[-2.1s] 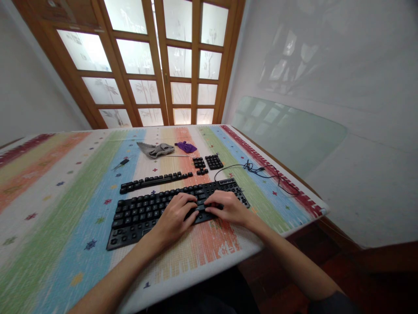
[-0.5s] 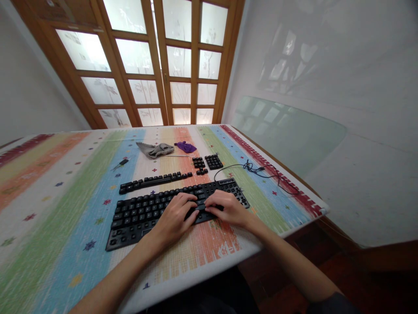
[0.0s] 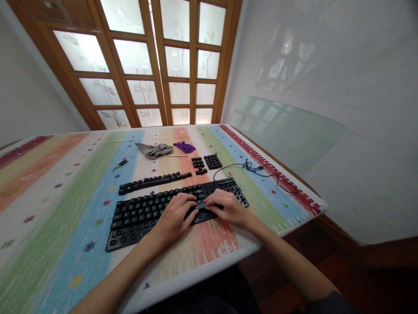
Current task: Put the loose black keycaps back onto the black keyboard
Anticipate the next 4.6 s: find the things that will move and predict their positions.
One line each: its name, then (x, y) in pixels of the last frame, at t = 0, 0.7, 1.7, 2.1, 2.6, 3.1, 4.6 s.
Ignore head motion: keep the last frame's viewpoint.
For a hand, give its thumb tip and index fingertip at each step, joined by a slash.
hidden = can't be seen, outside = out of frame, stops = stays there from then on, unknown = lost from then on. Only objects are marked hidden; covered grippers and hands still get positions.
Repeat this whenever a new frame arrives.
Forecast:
left hand: (197, 210)/(198, 208) (197, 211)/(198, 208) (198, 211)/(199, 208) (198, 212)/(198, 209) (198, 212)/(199, 213) (198, 214)/(200, 214) (178, 215)/(185, 205)
right hand: (207, 206)/(206, 209) (207, 208)/(205, 210) (208, 207)/(206, 210) (206, 208)/(205, 210) (206, 208)/(203, 211) (207, 212)/(207, 216) (175, 172)/(174, 172)

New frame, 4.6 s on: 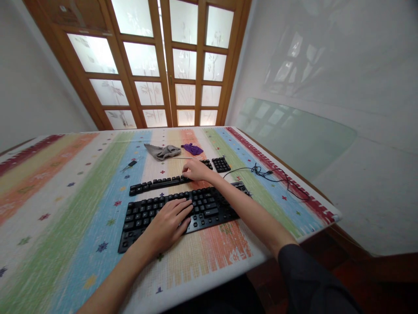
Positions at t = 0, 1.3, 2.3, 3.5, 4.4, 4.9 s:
small black keycap: (187, 178) (187, 176) (193, 205) (198, 214) stops
left hand: (189, 219)/(196, 208) (189, 219)/(195, 208) (192, 212)/(193, 207) (198, 219)/(199, 218) stops
right hand: (184, 174)/(183, 174) (189, 171)/(184, 171) (197, 207)/(190, 205) (202, 217)/(199, 220) (203, 216)/(201, 220) (203, 220)/(201, 221)

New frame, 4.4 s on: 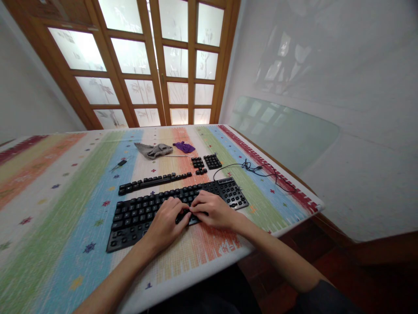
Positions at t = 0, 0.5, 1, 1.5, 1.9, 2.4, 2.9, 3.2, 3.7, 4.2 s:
small black keycap: (174, 178) (174, 178) (174, 178) (174, 178) (173, 175) (173, 173) (172, 168) (176, 172) (185, 213) (184, 213)
small black keycap: (170, 179) (170, 179) (170, 179) (170, 179) (168, 177) (169, 175) (167, 169) (165, 181) (178, 216) (179, 215)
left hand: (189, 213)/(190, 213) (189, 212)/(189, 213) (182, 204)/(182, 205) (167, 175)/(167, 175) (169, 174)/(169, 176) (169, 174)/(171, 174) (169, 171)/(169, 165) (165, 184)/(163, 180) (179, 218)/(181, 218) (179, 217)/(183, 218)
right hand: (193, 212)/(191, 216) (193, 215)/(192, 216) (192, 216)/(191, 216) (177, 173)/(175, 175) (173, 172)/(172, 173) (172, 173)/(171, 172) (173, 169)/(172, 160) (174, 176)/(179, 167) (185, 215)/(185, 217) (185, 215)/(183, 217)

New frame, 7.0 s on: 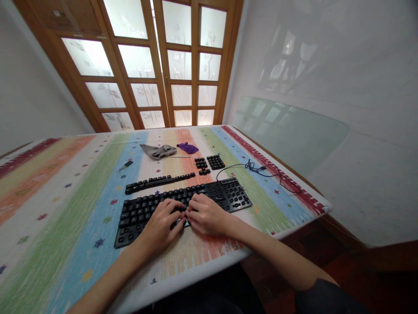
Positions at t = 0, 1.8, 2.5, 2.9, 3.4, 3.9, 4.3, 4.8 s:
long black keycap: (129, 191) hidden (117, 228) (116, 231) (122, 228) stops
right hand: (188, 218)/(190, 219) (191, 217)/(187, 218) (186, 219)/(183, 220) (146, 237)/(146, 230) (130, 233)/(129, 231) (127, 235)/(129, 230) stops

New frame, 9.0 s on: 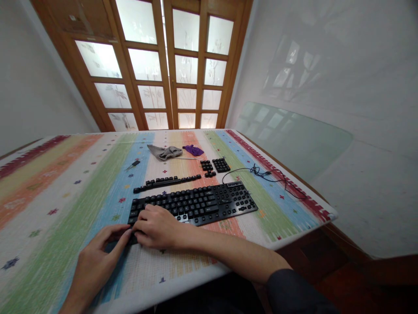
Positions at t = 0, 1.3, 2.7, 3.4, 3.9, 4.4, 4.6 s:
left hand: (132, 232)/(129, 230) (131, 233)/(131, 227) (138, 240)/(141, 224) stops
right hand: (134, 236)/(137, 231) (133, 229)/(136, 227) (153, 183)/(151, 183) (146, 181)/(147, 183) stops

